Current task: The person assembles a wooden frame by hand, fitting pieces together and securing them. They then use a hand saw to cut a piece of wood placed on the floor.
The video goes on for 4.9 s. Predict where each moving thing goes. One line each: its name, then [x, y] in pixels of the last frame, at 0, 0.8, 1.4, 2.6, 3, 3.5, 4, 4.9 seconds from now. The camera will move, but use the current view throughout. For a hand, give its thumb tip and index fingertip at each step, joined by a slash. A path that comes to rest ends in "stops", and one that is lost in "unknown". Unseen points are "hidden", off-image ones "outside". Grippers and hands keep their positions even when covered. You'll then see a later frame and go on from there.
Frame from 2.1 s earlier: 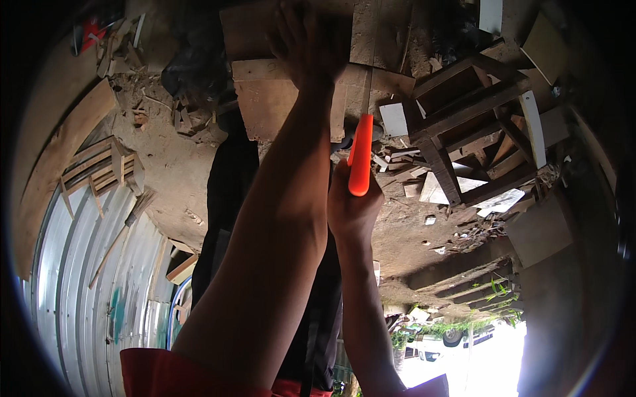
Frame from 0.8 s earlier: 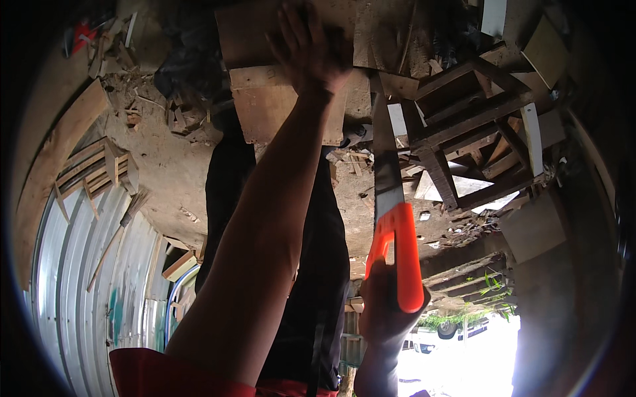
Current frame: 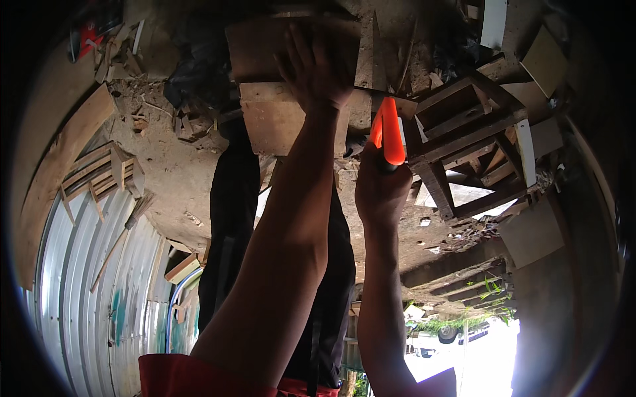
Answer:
hand saw with orange handle: [385, 97] [380, 119] [363, 210] [373, 226] [364, 135] [382, 124] [375, 143] [378, 169]
left hand: [341, 59]/[313, 25] [345, 58]/[316, 29] [331, 48]/[317, 20] [329, 44]/[314, 18] [335, 52]/[317, 25] [334, 48]/[316, 22] [351, 56]/[322, 25] [345, 56]/[317, 26]
right hand: [368, 145]/[366, 161] [363, 164]/[362, 175] [337, 281]/[342, 278] [356, 290]/[357, 289] [340, 174]/[340, 181] [365, 181]/[365, 188] [348, 192]/[346, 196] [359, 234]/[361, 242]

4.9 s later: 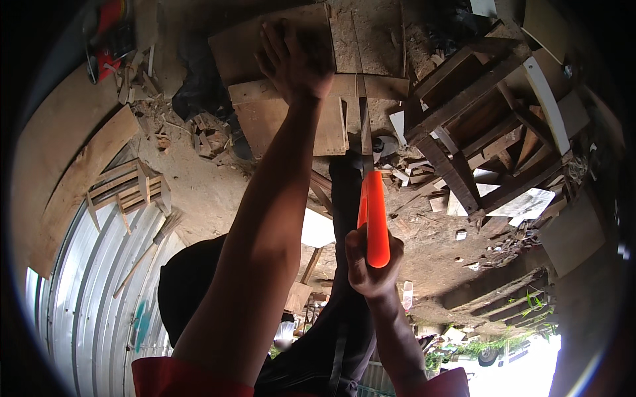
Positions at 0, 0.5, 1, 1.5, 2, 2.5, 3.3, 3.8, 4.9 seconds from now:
hand saw with orange handle: [367, 149] [359, 153] [355, 142] [355, 196] [361, 107] [361, 193] [360, 105] [366, 146] [361, 77]
right hand: [350, 230]/[356, 241] [338, 231]/[353, 222] [332, 211]/[338, 221] [339, 266]/[341, 271] [345, 157]/[346, 160] [345, 264]/[347, 271] [342, 159]/[344, 156] [362, 224]/[358, 230] [356, 137]/[359, 154]

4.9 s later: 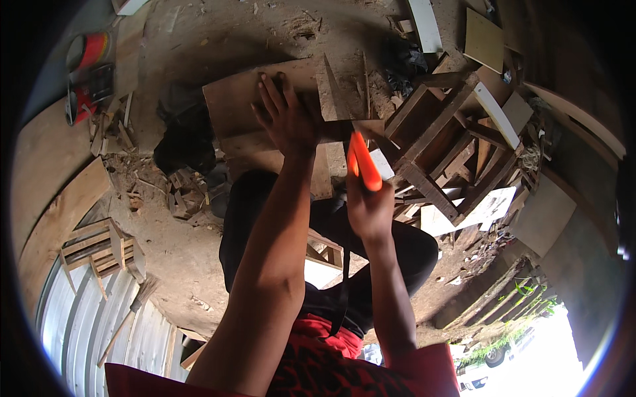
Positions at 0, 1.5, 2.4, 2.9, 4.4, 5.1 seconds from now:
hand saw with orange handle: [348, 124] [348, 168] [367, 203] [365, 129] [353, 148] [353, 148]
narrow wooden strip: [302, 134] [310, 125] [303, 128] [283, 135] [292, 135] [451, 242]
left hand: [307, 96]/[282, 76] [303, 102]/[274, 83] [305, 93]/[280, 69] [304, 97]/[284, 73] [314, 93]/[315, 91] [296, 159]/[289, 121]
right hand: [350, 177]/[353, 191] [327, 228]/[334, 240] [373, 280]/[376, 291] [352, 185]/[360, 182] [337, 131]/[342, 127] [486, 239]/[492, 225]

